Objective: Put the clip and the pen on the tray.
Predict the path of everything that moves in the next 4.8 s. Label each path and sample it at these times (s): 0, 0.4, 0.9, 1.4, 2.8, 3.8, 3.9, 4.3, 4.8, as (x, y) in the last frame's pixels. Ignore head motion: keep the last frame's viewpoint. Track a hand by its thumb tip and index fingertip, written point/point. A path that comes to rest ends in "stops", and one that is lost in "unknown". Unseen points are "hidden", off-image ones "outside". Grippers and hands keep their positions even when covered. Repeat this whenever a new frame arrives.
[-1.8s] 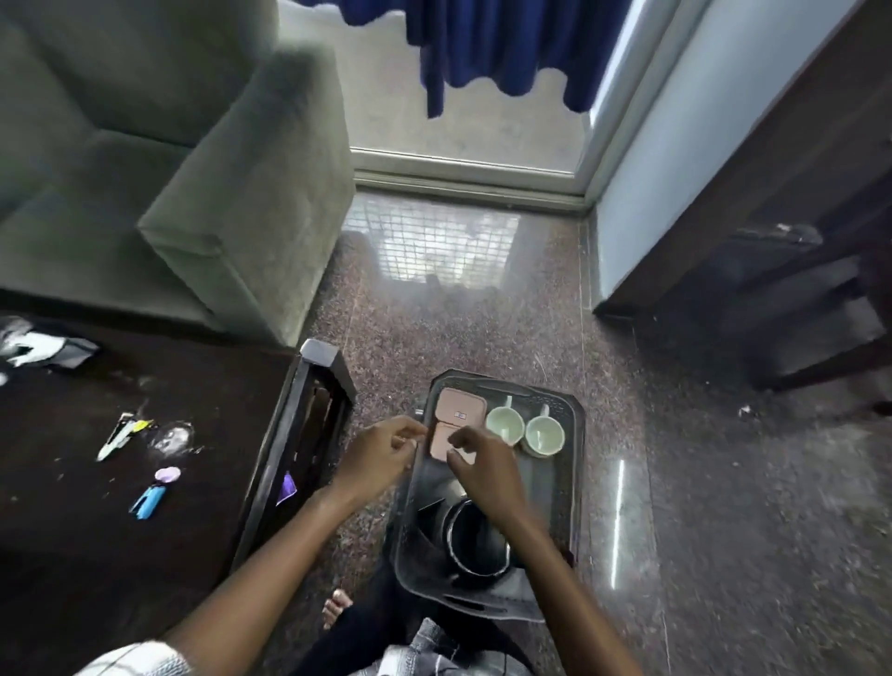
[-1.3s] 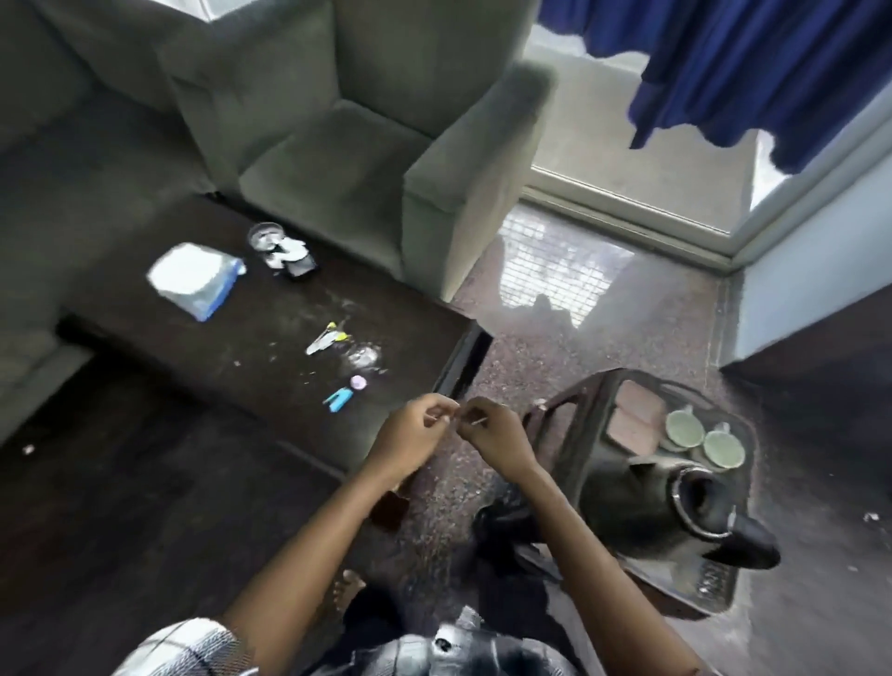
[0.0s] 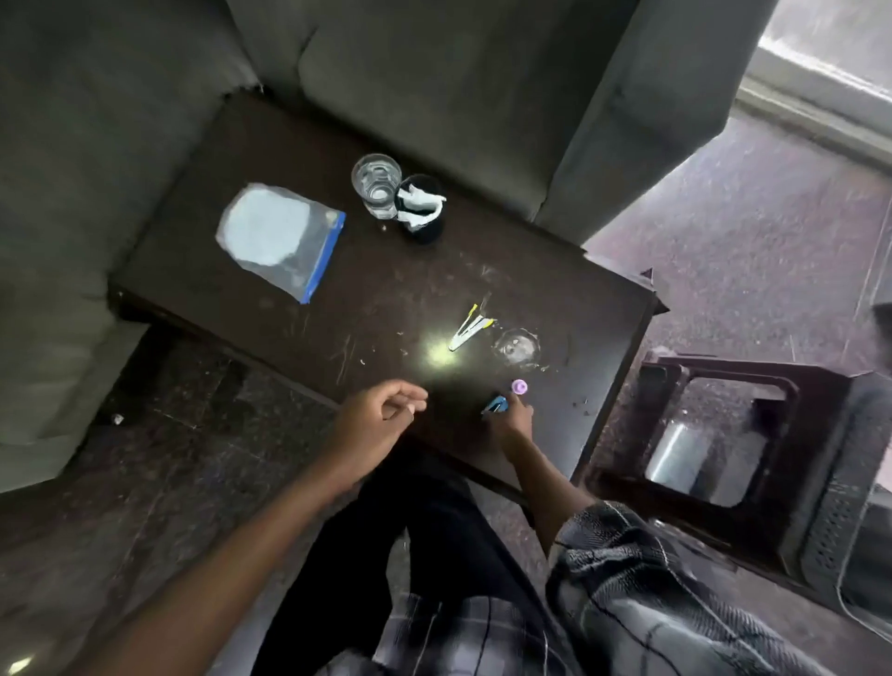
small blue stapler-like clip: (495, 406) (464, 391) (393, 349) (366, 364) (704, 655) outside outside outside outside
bunch of white pens with yellow caps: (470, 329) (470, 329) (470, 329) (475, 322) outside outside outside outside outside
left hand: (405, 411)/(429, 402) (392, 403)/(412, 393) (409, 354)/(395, 330) (383, 368)/(372, 347) outside/(735, 670) outside outside outside outside
right hand: (488, 418)/(496, 397) (465, 389)/(459, 380) (411, 351)/(406, 348) (449, 326)/(473, 334) outside outside outside outside outside

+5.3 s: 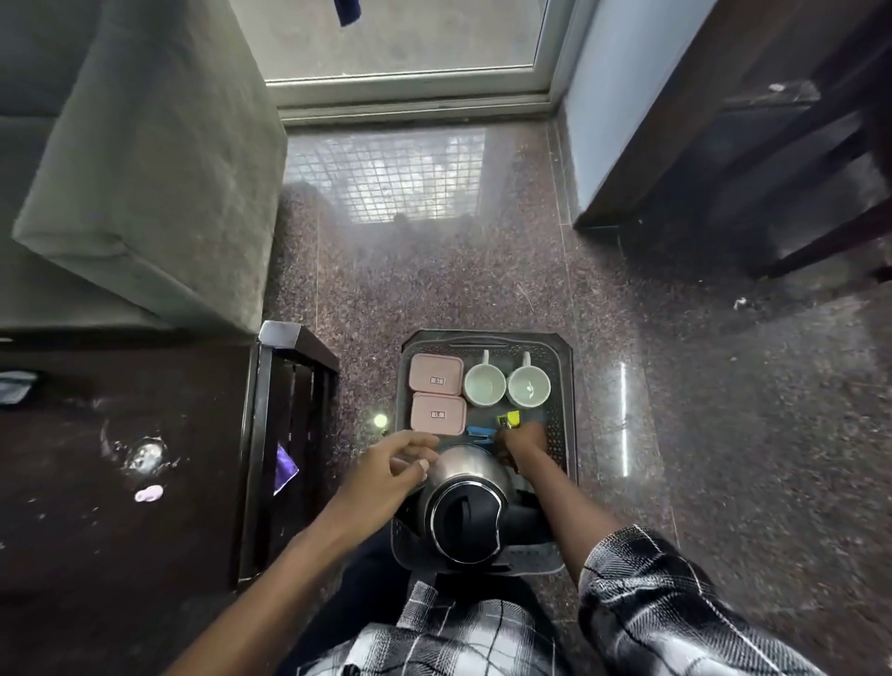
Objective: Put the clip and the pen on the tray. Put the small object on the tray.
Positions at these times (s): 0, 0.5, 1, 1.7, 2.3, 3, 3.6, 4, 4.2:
bunch of white pens with yellow caps: (509, 424) (522, 433) (495, 426) (490, 419) hidden hidden hidden hidden hidden
left hand: (425, 461)/(443, 444) (435, 443)/(453, 427) (417, 463)/(432, 447) (423, 455)/(440, 440) (396, 456)/(405, 441) outside outside outside outside
right hand: (495, 442)/(499, 442) (510, 430)/(515, 429) (495, 420)/(512, 415) (512, 424)/(515, 412) (448, 425)/(438, 420) outside (52, 590)/(23, 607) (111, 513)/(121, 507) (119, 501)/(122, 506)

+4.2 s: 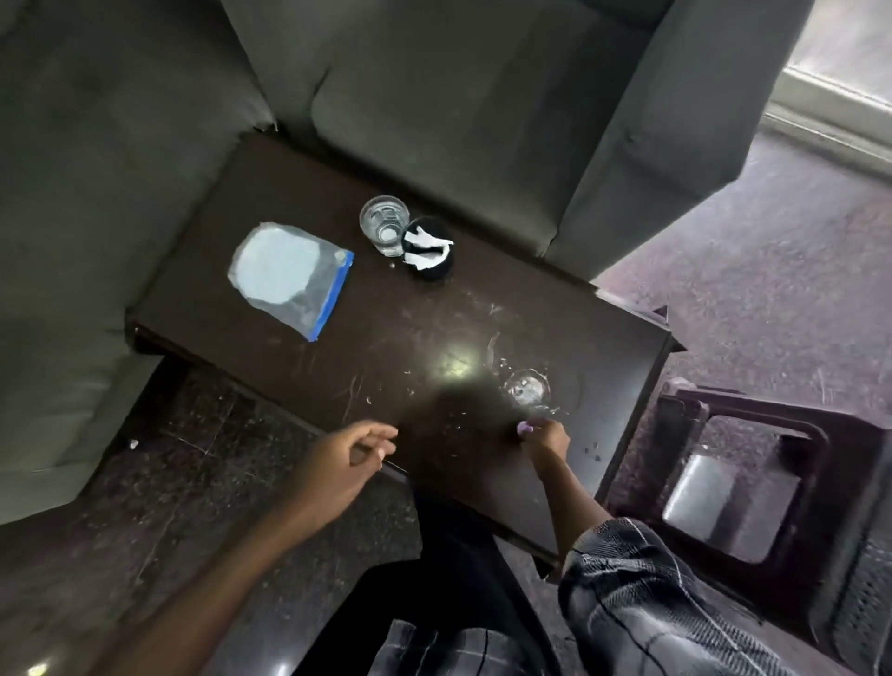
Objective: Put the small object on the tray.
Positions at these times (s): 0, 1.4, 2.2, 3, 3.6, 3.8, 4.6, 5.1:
small purple bottle: (524, 428) (173, 283) (182, 258) (243, 246) (344, 584) outside outside outside
small cream bottle: hidden hidden (335, 267) (289, 312) outside outside outside outside
left hand: (381, 448)/(400, 435) (168, 278)/(168, 268) (172, 251)/(174, 240) (215, 247)/(204, 221) (314, 657)/(314, 646) outside outside outside
right hand: (523, 431)/(517, 434) (314, 275)/(307, 271) (336, 267)/(347, 269) (300, 318)/(300, 325) outside outside outside outside

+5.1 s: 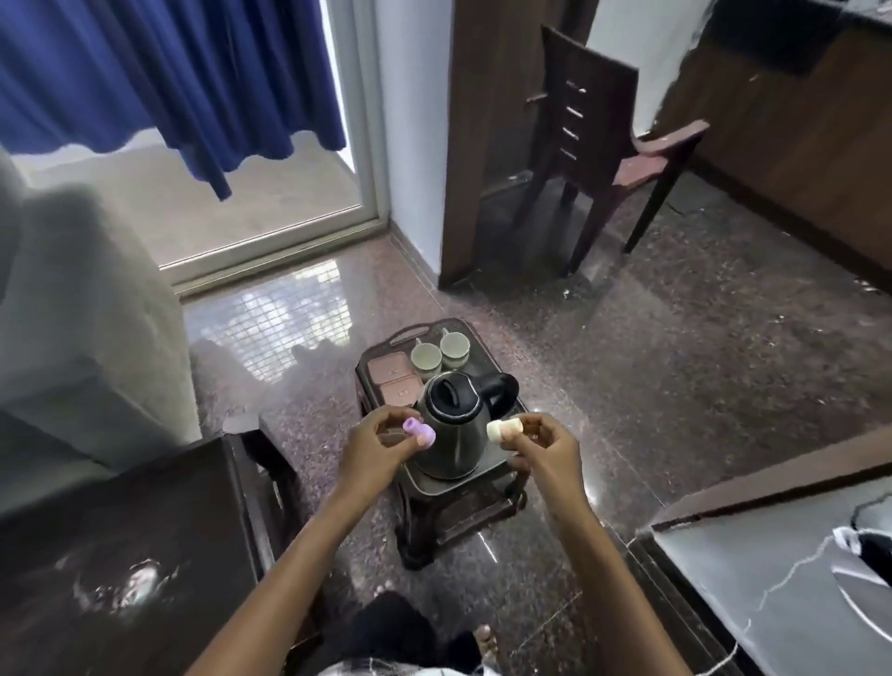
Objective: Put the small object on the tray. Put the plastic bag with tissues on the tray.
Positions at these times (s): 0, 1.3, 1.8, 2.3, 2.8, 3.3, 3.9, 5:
small purple bottle: (420, 431) (415, 334) (427, 344) (466, 353) (458, 366) hidden hidden hidden
small cream bottle: (503, 429) (460, 386) (458, 384) (458, 384) (458, 384) (458, 384) hidden hidden
left hand: (435, 437)/(421, 421) (423, 334)/(415, 324) (436, 350)/(430, 338) (443, 362)/(438, 349) (418, 369)/(423, 359) (402, 355)/(403, 344) (219, 593)/(213, 568) outside
right hand: (502, 432)/(508, 420) (461, 385)/(463, 384) (462, 349)/(456, 348) (462, 353)/(474, 356) (461, 366)/(461, 372) (445, 337)/(440, 337) (240, 575)/(232, 582) outside

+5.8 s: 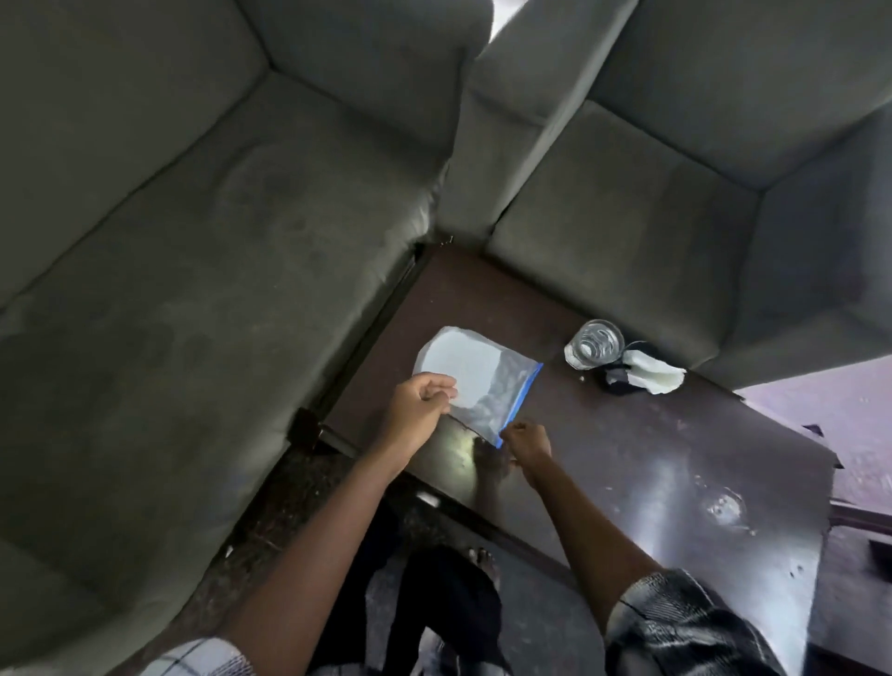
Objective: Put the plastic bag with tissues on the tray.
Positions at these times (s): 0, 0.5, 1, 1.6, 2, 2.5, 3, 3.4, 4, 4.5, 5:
zip bag with white tissues: (477, 381) (472, 369) (488, 373) (699, 433) (750, 472) (721, 480) (700, 449) (766, 469) outside outside outside
left hand: (445, 394)/(453, 384) (435, 359)/(450, 356) (430, 360)/(446, 356) (655, 393)/(651, 367) (734, 449)/(723, 415) (695, 409)/(714, 385) (645, 411)/(663, 403) (774, 415)/(741, 385) outside outside outside
right hand: (503, 437)/(504, 436) (485, 422)/(492, 428) (520, 415)/(523, 418) outside outside/(858, 472) (822, 544)/outside (810, 500)/(825, 484) (887, 501)/outside outside outside outside

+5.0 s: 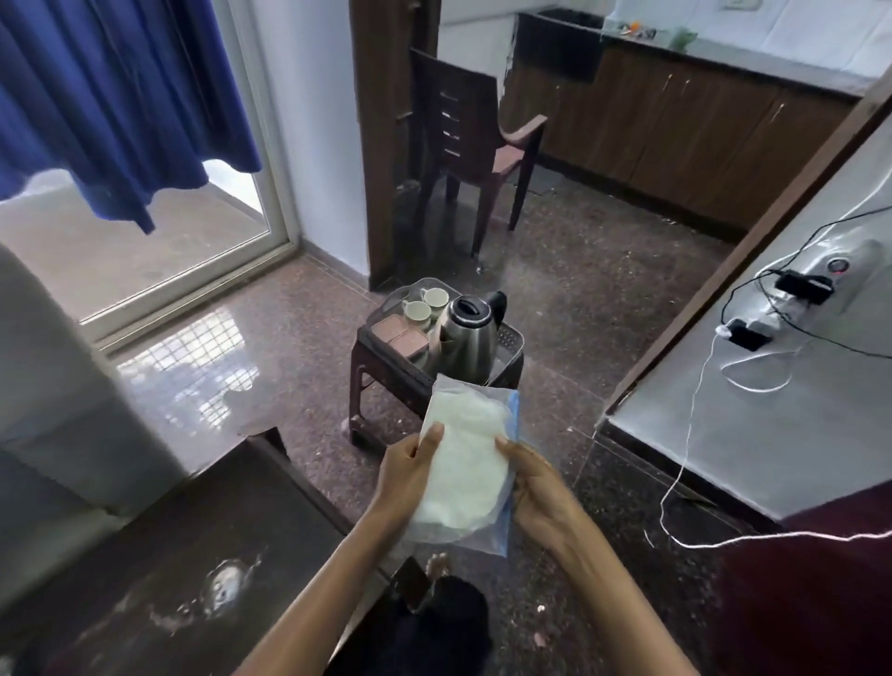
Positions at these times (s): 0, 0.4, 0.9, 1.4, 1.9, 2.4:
zip bag with white tissues: (467, 463) (501, 339) (539, 261) (486, 289) (486, 307) (491, 304)
left hand: (441, 426)/(444, 457) (480, 313)/(480, 340) (492, 285)/(469, 273) (495, 323)/(470, 298) stops
right hand: (491, 445)/(478, 439) (515, 343)/(505, 334) (547, 265)/(545, 257) (494, 296)/(496, 291) (489, 308)/(492, 306) (494, 287)/(493, 290)

